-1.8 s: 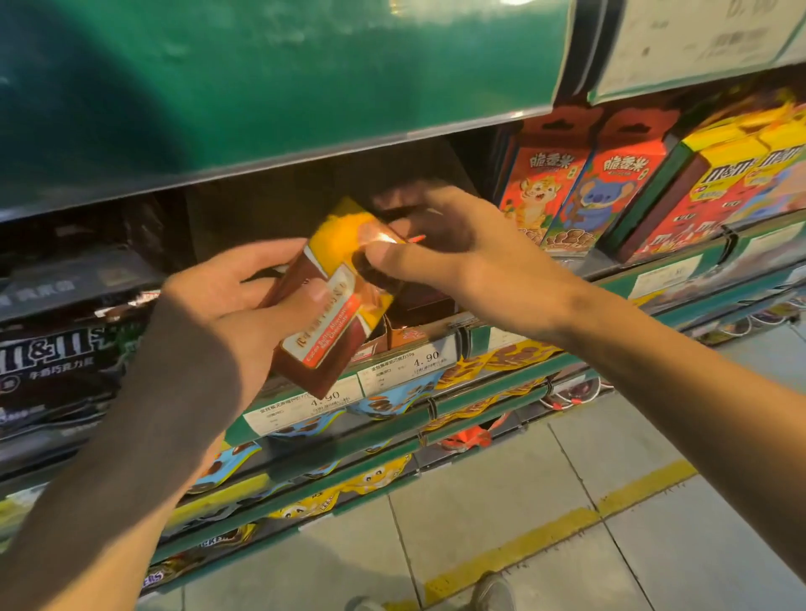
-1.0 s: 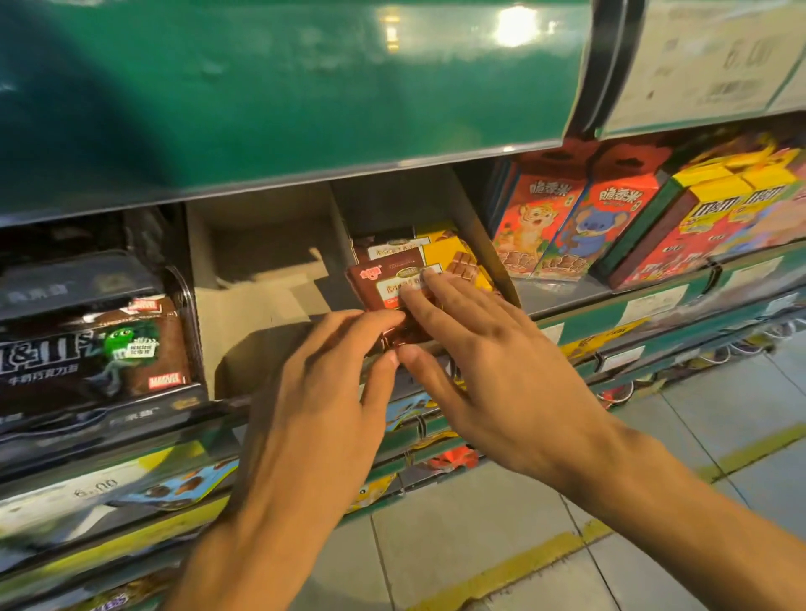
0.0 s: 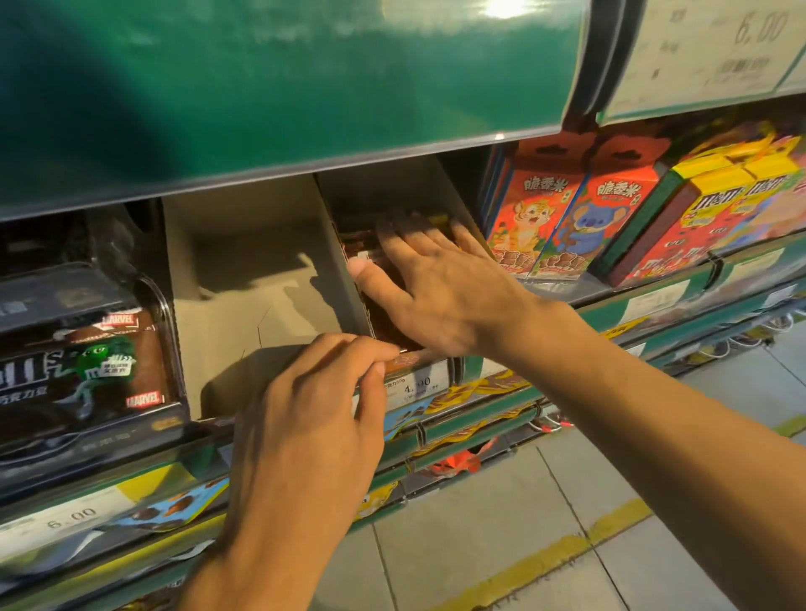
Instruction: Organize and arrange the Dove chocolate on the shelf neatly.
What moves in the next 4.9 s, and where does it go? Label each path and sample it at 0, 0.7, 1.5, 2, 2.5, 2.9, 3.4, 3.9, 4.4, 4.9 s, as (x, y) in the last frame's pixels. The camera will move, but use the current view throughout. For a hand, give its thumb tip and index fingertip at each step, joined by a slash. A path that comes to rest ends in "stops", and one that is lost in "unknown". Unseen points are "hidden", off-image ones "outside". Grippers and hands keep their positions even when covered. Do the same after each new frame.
brown and yellow chocolate bars: (384, 246) (399, 257) (406, 272) stops
left hand: (377, 365)/(395, 357) (387, 371)/(398, 340) outside outside outside outside outside outside outside outside
right hand: (358, 258)/(379, 230) (402, 286)/(410, 263) outside outside outside outside outside outside outside outside

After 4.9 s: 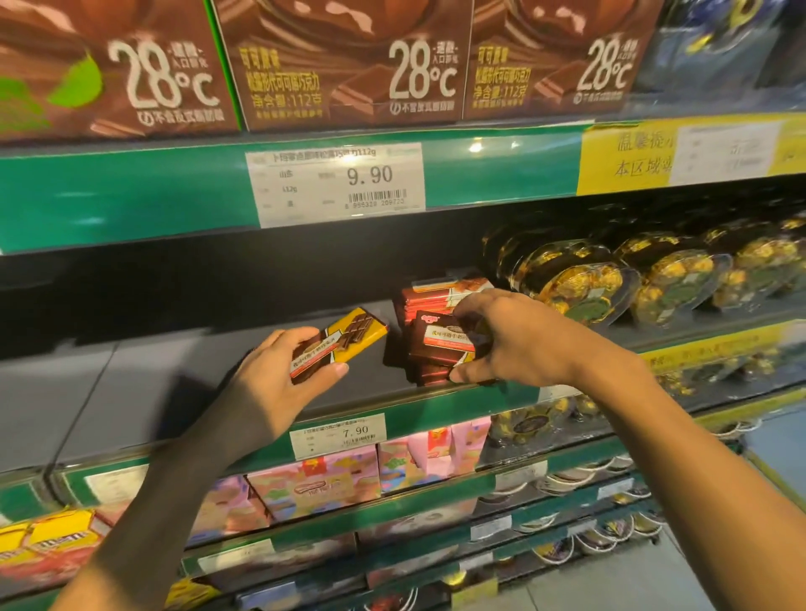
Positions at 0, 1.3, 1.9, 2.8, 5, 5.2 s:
brown and yellow chocolate bars: (335, 344) outside outside outside hidden hidden
brown and yellow chocolate bars: (450, 338) outside outside outside outside outside
left hand: (345, 363)/(328, 332) outside outside outside unknown
right hand: (449, 375)/(449, 303) outside outside outside outside outside

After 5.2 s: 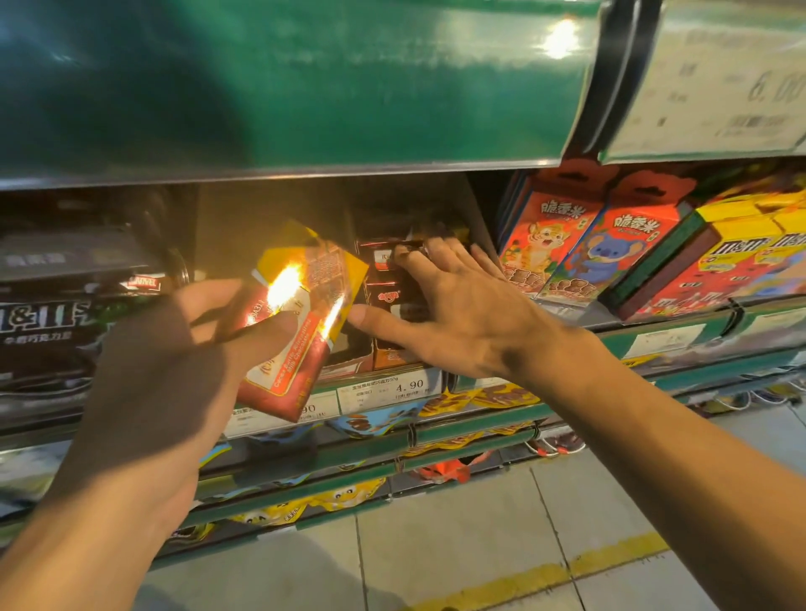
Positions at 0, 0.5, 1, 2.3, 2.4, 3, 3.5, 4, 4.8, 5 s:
brown and yellow chocolate bars: hidden hidden (332, 325) (406, 250) (403, 249) (400, 249) (514, 226) hidden hidden hidden
right hand: (357, 306)/(392, 251) (353, 298)/(394, 241) (390, 352)/(372, 268) (384, 296)/(408, 232) (387, 277)/(404, 233) (404, 261)/(405, 235) (744, 457)/(712, 379) outside outside outside

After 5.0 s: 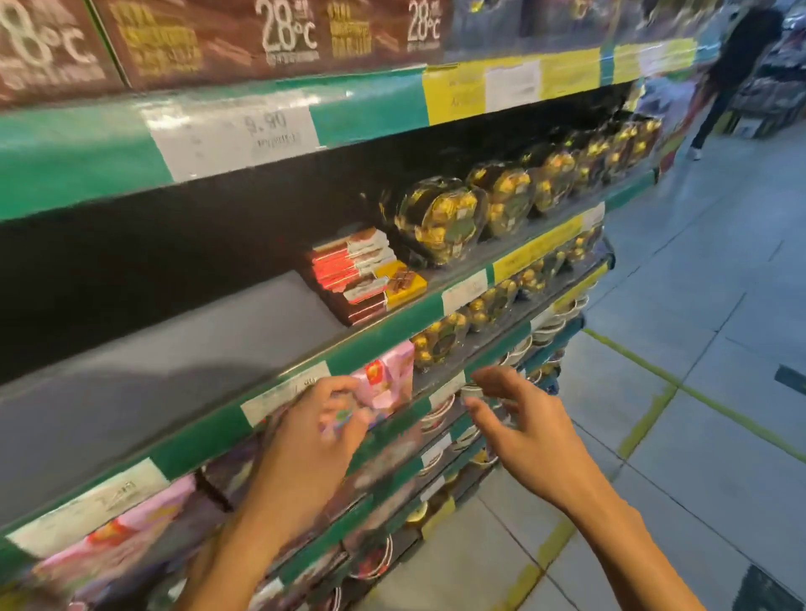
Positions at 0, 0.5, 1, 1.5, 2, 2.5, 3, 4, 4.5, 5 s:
brown and yellow chocolate bars: (380, 285) (376, 287) (321, 313) (242, 333) (105, 448) outside hidden outside outside outside
brown and yellow chocolate bars: (384, 301) (384, 301) (382, 289) (345, 310) (331, 303) outside outside outside outside outside
left hand: (367, 408)/(371, 389) (384, 288)/(365, 267) (328, 326)/(302, 296) (239, 340)/(222, 309) (110, 459)/(60, 447) outside unknown
right hand: (465, 395)/(468, 370) (421, 305)/(416, 267) (390, 280)/(406, 277) (336, 304)/(387, 255) (335, 288)/(351, 283) outside outside outside outside outside

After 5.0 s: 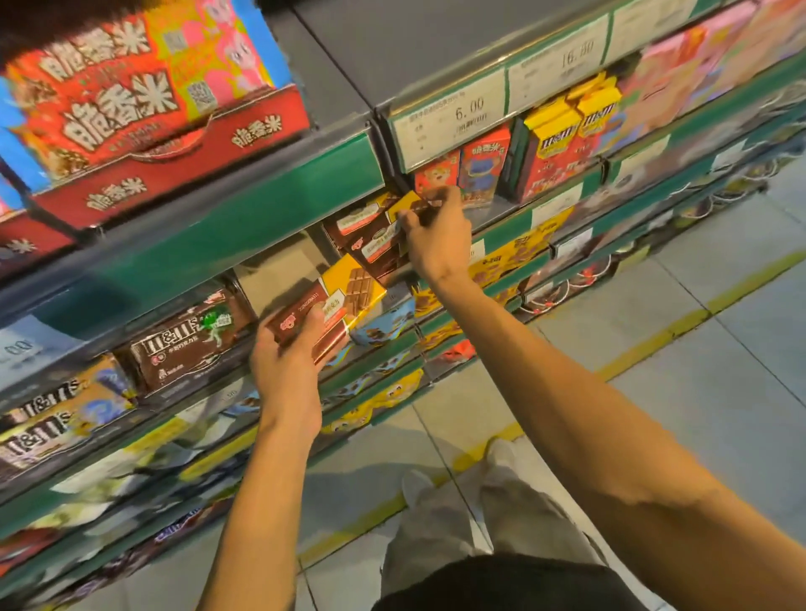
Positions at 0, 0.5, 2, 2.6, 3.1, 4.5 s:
brown and yellow chocolate bars: (325, 311) (328, 283) (372, 226) (381, 249) stops
left hand: (321, 312)/(306, 304) (327, 281)/(315, 277) (367, 281)/(364, 257) (371, 284)/(364, 260) (605, 209)/(603, 197) outside
right hand: (403, 210)/(426, 201) (402, 232)/(418, 215) (364, 279)/(365, 218) (426, 280)/(430, 237) (768, 245)/(768, 239) outside

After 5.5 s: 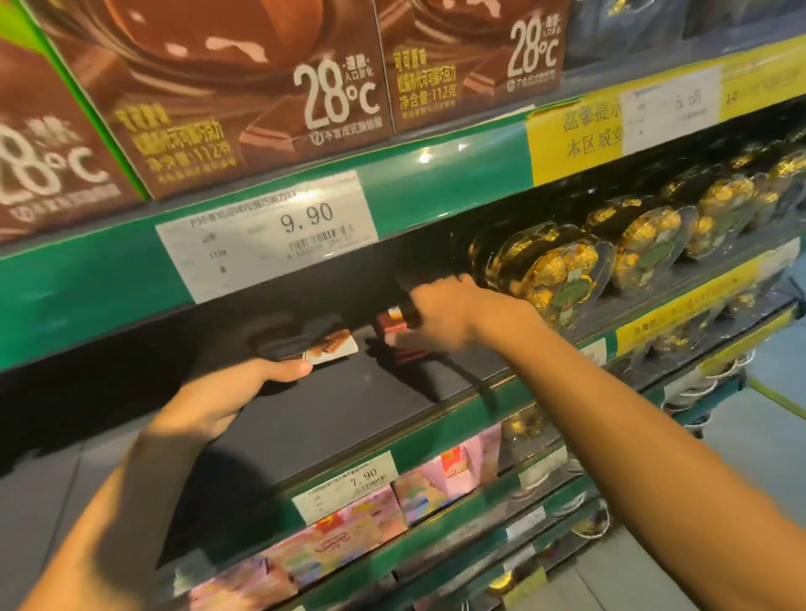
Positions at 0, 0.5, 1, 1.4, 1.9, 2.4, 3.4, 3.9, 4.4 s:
red and white chocolate bars: (312, 349) (285, 373) (248, 373) (51, 547) outside hidden outside outside outside
red and white chocolate bars: (403, 317) (404, 322) (407, 333) (303, 410) outside outside outside outside hidden
left hand: (310, 370)/(308, 349) (286, 386)/(273, 383) (235, 390)/(233, 377) (40, 576)/(19, 543) outside unknown
right hand: (386, 336)/(410, 306) (407, 352)/(420, 309) (400, 347)/(407, 306) (299, 422)/(298, 404) outside outside outside outside outside

